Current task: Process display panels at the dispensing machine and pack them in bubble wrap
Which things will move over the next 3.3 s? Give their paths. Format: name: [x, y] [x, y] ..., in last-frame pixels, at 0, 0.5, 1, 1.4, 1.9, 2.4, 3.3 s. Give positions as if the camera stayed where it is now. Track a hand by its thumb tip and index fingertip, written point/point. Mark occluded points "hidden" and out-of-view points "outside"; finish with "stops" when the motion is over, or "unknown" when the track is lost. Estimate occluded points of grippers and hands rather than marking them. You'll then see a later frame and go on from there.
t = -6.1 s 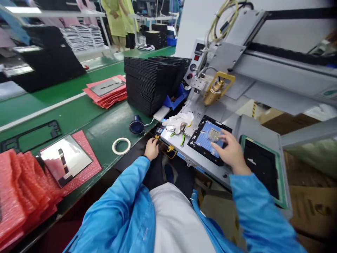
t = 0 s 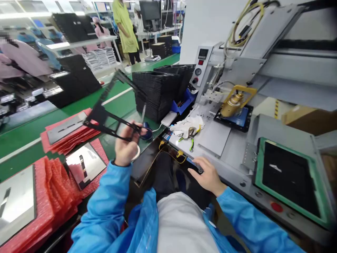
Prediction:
black plastic bezel frame: [117, 107] [109, 116] stops
left hand: [134, 136]/[133, 117] [163, 142]/[163, 138] [174, 142]/[176, 134] [172, 147]/[173, 138] [171, 149]/[171, 138] [171, 150]/[171, 138] [169, 147]/[170, 136]
right hand: [192, 168]/[193, 162] [210, 168]/[212, 170] [211, 169]/[214, 170] [210, 170]/[213, 171] [210, 172]/[213, 172] [208, 173]/[211, 173] [204, 170]/[206, 172]

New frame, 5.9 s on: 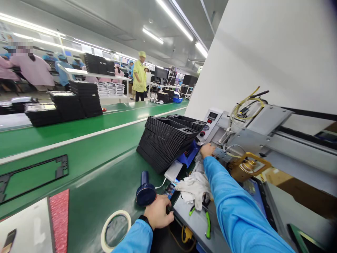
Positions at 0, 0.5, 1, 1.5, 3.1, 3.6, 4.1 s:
small solvent bottle with metal pump top: hidden hidden hidden [220, 169] hidden hidden [123, 173]

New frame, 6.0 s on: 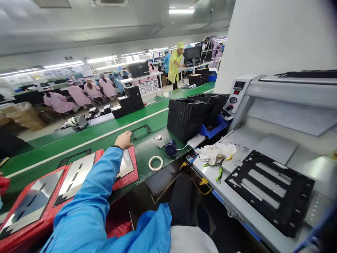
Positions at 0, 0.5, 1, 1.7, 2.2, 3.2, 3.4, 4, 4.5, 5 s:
blue pressing plate with metal block handle: hidden hidden outside outside [273, 182] [253, 178] stops
black plastic bezel frame: hidden [198, 98] [197, 90] [267, 184] [262, 183] stops
small white wiping cloth: hidden hidden hidden hidden hidden [224, 150] [213, 152] [221, 149] [196, 182] [193, 193]
left hand: [135, 143]/[134, 133] [193, 105]/[189, 99] [202, 101]/[196, 95] [246, 191]/[256, 191] [209, 200]/[217, 194] [154, 170]/[154, 167] [152, 173]/[153, 170] [155, 176]/[155, 169] [196, 196]/[193, 170] [190, 196]/[192, 186]

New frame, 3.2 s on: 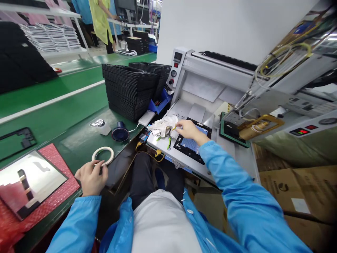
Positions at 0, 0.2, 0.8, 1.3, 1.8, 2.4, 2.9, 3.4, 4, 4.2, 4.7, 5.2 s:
small white wiping cloth: [170, 122] [161, 126] [168, 122] [153, 160] [152, 170] [145, 174] [148, 176] [148, 175] [147, 172] [147, 177] [146, 173] [145, 174]
left hand: [104, 164]/[103, 162] [103, 169]/[103, 165] [108, 170]/[105, 163] [154, 170]/[148, 149] [149, 173]/[150, 165] [139, 169]/[139, 162] [146, 177]/[146, 171] [144, 176]/[142, 166] [146, 173]/[146, 169] [141, 174]/[142, 176] [142, 176]/[137, 167] [138, 175]/[138, 174]
right hand: [174, 129]/[173, 128] [161, 133]/[159, 130] [166, 122]/[169, 121] [159, 164]/[151, 163] [153, 171]/[152, 166] [150, 174]/[148, 168] [148, 168]/[151, 173] [151, 174]/[150, 168] [151, 167]/[149, 169] [155, 172]/[151, 176] [152, 175]/[151, 161] [152, 172]/[152, 173]

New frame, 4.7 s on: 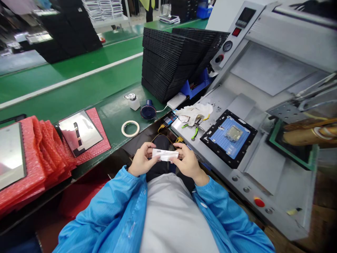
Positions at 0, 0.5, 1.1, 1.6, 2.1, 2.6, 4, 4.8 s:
small white wiping cloth: [165, 155] [163, 155] [166, 153] [148, 98] [146, 97] [148, 98] [99, 122] hidden
left hand: [160, 156]/[157, 146] [157, 153]/[157, 153] [147, 160]/[154, 154] [108, 157]/[108, 154] [114, 156]/[111, 150] [114, 151]/[105, 143] [116, 151]/[108, 142] [115, 154]/[107, 144]
right hand: [170, 158]/[171, 145] [171, 155]/[170, 156] [168, 151]/[169, 150] [145, 96]/[146, 97] [150, 99]/[148, 100] [150, 99]/[149, 100] [98, 123]/[97, 125] [103, 147]/[98, 138]

